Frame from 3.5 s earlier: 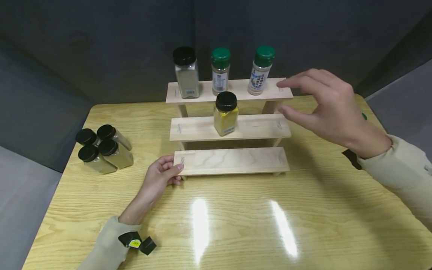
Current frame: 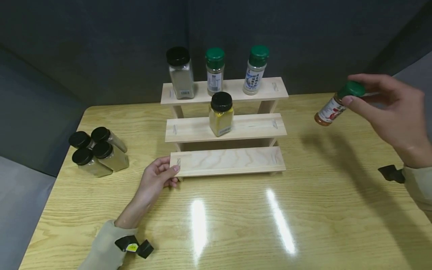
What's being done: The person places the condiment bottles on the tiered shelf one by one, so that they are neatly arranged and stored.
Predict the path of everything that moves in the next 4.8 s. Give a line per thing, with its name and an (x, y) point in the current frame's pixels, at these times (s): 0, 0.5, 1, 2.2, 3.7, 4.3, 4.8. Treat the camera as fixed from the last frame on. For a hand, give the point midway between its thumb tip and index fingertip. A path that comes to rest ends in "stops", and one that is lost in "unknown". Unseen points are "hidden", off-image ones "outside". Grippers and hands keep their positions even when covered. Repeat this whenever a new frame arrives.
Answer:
green-capped red spice bottle: (339, 103) (312, 96) (282, 101) (259, 112) stops
left hand: (185, 162) (185, 162) (185, 162) (184, 162) (184, 162) (184, 162) (155, 166)
right hand: (349, 91) (322, 84) (289, 88) (265, 101) (302, 116) (284, 147) (281, 151)

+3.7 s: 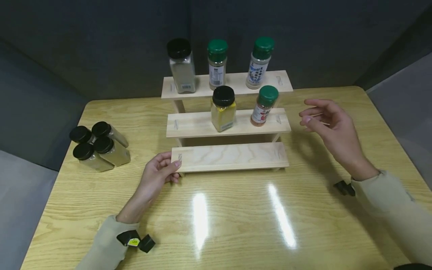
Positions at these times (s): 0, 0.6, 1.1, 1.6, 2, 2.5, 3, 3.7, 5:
black-capped square jar of beige powder: (93, 158) (93, 158) (93, 158) (93, 158) (92, 157) (93, 157) (87, 161) (73, 159) (170, 114)
left hand: (186, 158) (186, 158) (156, 161) (90, 150) (100, 152) (102, 152) (94, 156) (82, 155) (176, 110)
right hand: (306, 111) (288, 143) (284, 147) stops

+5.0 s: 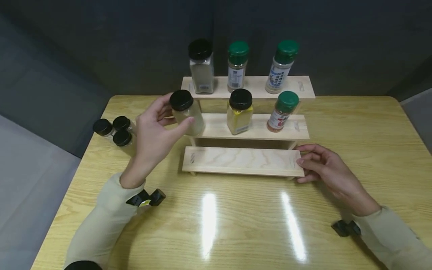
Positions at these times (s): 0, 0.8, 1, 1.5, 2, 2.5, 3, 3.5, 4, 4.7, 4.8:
black-capped square jar of beige powder: (187, 113) (196, 109) stops
left hand: (193, 110) (202, 106) (204, 107) (205, 108) (182, 117) (139, 124) (115, 129) (122, 132) (130, 135) (133, 136) (133, 136)

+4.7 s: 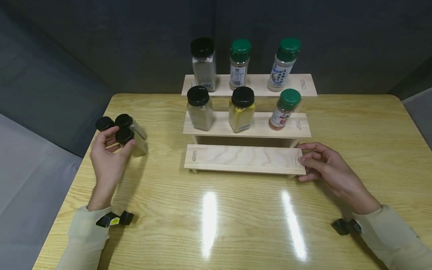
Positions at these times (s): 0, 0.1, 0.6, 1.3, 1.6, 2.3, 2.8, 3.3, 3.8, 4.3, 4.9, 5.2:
black-capped square jar of tan powder: (132, 142) (132, 142) (132, 142) (139, 147) (151, 149) (190, 156) (216, 157) (240, 155) (262, 154) (276, 150) stops
left hand: (135, 134) (135, 134) (134, 134) (141, 138) (154, 141) (193, 150) (222, 152) (249, 151) (275, 151) (289, 145) stops

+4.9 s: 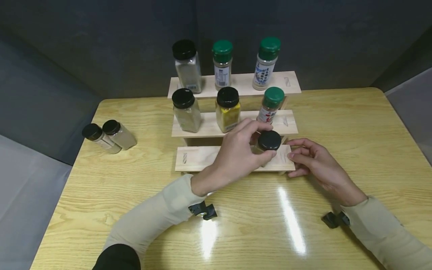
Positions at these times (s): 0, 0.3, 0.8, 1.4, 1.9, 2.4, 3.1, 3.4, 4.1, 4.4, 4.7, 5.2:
black-capped labeled spice jar: (102, 139) (102, 139) (102, 139) (102, 139) (102, 139) (102, 139) (102, 139) (102, 139) (97, 139) (96, 139) (96, 140) (90, 144)
left hand: (277, 141) (278, 141) (276, 140) (244, 148) (180, 146) (109, 130) (91, 132) (98, 133) (114, 137) (115, 139) (115, 140) (110, 143)

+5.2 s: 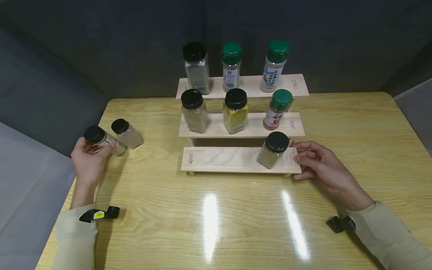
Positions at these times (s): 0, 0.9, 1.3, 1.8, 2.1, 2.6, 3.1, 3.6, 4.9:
black-capped labeled spice jar: (105, 141) (137, 144) (170, 149) (206, 148) (220, 148) (233, 147) stops
left hand: (118, 142) (150, 145) (180, 151) (216, 152) (229, 153) (241, 152) (244, 150) (244, 150) (146, 137)

